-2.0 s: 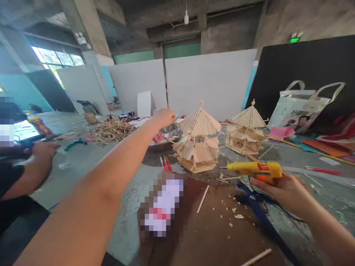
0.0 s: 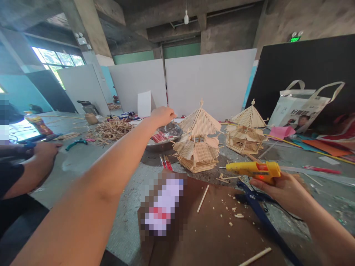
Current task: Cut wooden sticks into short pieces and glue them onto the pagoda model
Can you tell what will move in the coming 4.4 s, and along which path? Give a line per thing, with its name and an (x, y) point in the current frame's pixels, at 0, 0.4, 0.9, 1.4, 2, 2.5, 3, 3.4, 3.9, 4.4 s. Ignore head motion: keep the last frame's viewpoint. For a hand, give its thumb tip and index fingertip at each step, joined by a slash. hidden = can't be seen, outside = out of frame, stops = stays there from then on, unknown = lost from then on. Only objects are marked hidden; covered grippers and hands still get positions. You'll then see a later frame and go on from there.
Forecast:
yellow hot glue gun: (257, 171) (262, 170) (266, 171) (266, 170) (265, 171) (265, 171) (267, 171) (277, 169) (288, 167) (297, 165)
left hand: (175, 116)/(172, 119) (178, 129)/(175, 132) (163, 124)/(173, 116) (166, 124)/(175, 118) (166, 125)/(175, 119) (167, 125)/(175, 119) (188, 136)/(200, 127) (209, 265)/(196, 263) outside outside
right hand: (250, 180)/(249, 179) (253, 181)/(252, 176) (258, 182)/(254, 173) (258, 181)/(254, 174) (257, 181)/(254, 174) (257, 182)/(253, 174) (259, 183)/(256, 175) (266, 183)/(261, 176) (274, 181)/(270, 173) (280, 179)/(279, 175)

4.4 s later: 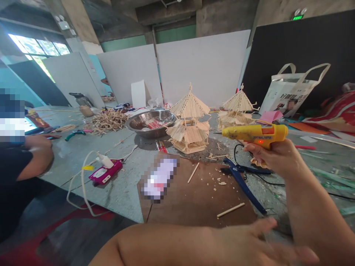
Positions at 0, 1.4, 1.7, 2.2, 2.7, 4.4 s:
two-tier wooden stick pagoda model: (190, 122) (190, 122) (190, 122) (190, 122) (188, 121) (197, 124)
left hand: outside (218, 177)/(226, 169) (218, 170)/(220, 171) (205, 148)/(204, 151) (210, 140)/(207, 143) (188, 147)/(187, 147)

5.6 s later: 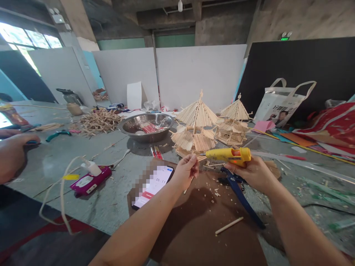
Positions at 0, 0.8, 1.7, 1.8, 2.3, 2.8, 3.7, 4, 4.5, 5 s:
yellow hot glue gun: (231, 155) (229, 157) (229, 157) (229, 157) (241, 154) (252, 152) (250, 152) stops
short wooden stick piece: (196, 155) (199, 158) (199, 158) (199, 158) (192, 149) (195, 121) hidden hidden hidden hidden
left hand: (196, 155)/(195, 162) (198, 157)/(199, 163) (198, 157)/(198, 163) (198, 158)/(198, 164) (192, 149)/(190, 156) (195, 121)/(191, 124) stops
right hand: (225, 165)/(223, 160) (225, 168)/(223, 165) (225, 169)/(223, 167) (225, 169)/(223, 167) (235, 166)/(232, 162) (243, 165)/(241, 160) (243, 164)/(239, 159) stops

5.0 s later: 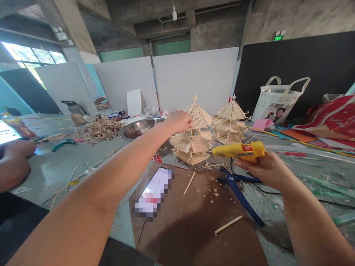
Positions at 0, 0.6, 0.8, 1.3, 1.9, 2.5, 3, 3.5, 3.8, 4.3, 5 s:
yellow hot glue gun: (242, 151) (242, 151) (242, 151) (242, 150) (242, 151) (241, 151) (241, 151) (242, 151) (242, 151) (252, 148) (323, 123)
left hand: (192, 126)/(188, 127) (192, 126)/(188, 128) (191, 127)/(188, 128) (191, 127)/(188, 128) (192, 127)/(188, 129) (192, 126)/(188, 128) (187, 132)/(187, 121) (188, 132)/(186, 116) (188, 131)/(186, 116) (181, 137)/(181, 128) (214, 189)/(217, 192)
right hand: (237, 163)/(233, 157) (237, 164)/(233, 158) (237, 164)/(233, 159) (236, 164)/(233, 159) (236, 164)/(234, 159) (236, 164)/(232, 159) (236, 164)/(233, 160) (236, 164)/(234, 160) (236, 164)/(234, 159) (242, 160)/(241, 156) (335, 131)/(303, 133)

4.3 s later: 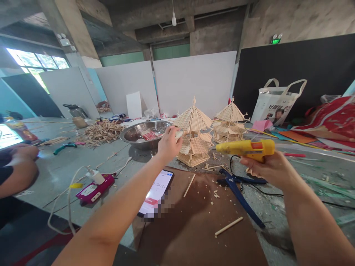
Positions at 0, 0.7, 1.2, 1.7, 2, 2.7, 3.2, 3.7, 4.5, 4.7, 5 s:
yellow hot glue gun: (250, 149) (317, 125) (312, 125) (308, 125) (306, 125) (300, 124) (294, 126) (295, 126) (289, 127) stops
left hand: (181, 139)/(181, 130) (214, 191)/(217, 194) (193, 160)/(191, 158) (192, 157)/(190, 157) (189, 152)/(186, 152) (178, 145)/(177, 144) (168, 143)/(168, 140) (170, 125)/(170, 126) stops
right hand: (241, 161)/(240, 157) (328, 133)/(299, 135) (314, 132)/(295, 134) (310, 133)/(292, 134) (309, 133)/(291, 135) (302, 133)/(285, 134) (295, 133)/(281, 135) (297, 134)/(282, 135) (291, 134)/(276, 136) stops

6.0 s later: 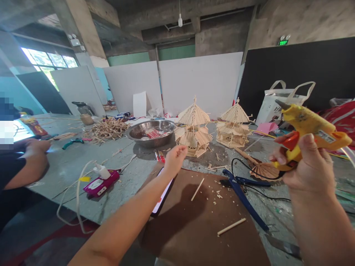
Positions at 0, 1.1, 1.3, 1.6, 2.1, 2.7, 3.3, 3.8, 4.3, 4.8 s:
yellow hot glue gun: (308, 127) (305, 128) (307, 127) (307, 129) (302, 127) (298, 128) (291, 130) (276, 135) (263, 139) (228, 155)
short wooden stick piece: hidden hidden hidden hidden hidden hidden hidden hidden (209, 166) (194, 154)
left hand: (187, 151)/(188, 150) (177, 130)/(179, 128) (177, 133)/(180, 132) (193, 159)/(199, 159) (208, 181)/(202, 190) (208, 194)/(212, 201) (224, 198)/(223, 199) (217, 199)/(221, 196) (208, 167)/(207, 170) (194, 154)/(194, 159)
right hand: (310, 137)/(291, 137) (303, 136)/(289, 138) (305, 136)/(290, 137) (306, 136)/(290, 137) (303, 136)/(288, 139) (299, 136)/(285, 138) (290, 137)/(279, 138) (275, 140)/(265, 141) (256, 146)/(252, 145) (224, 164)/(224, 162)

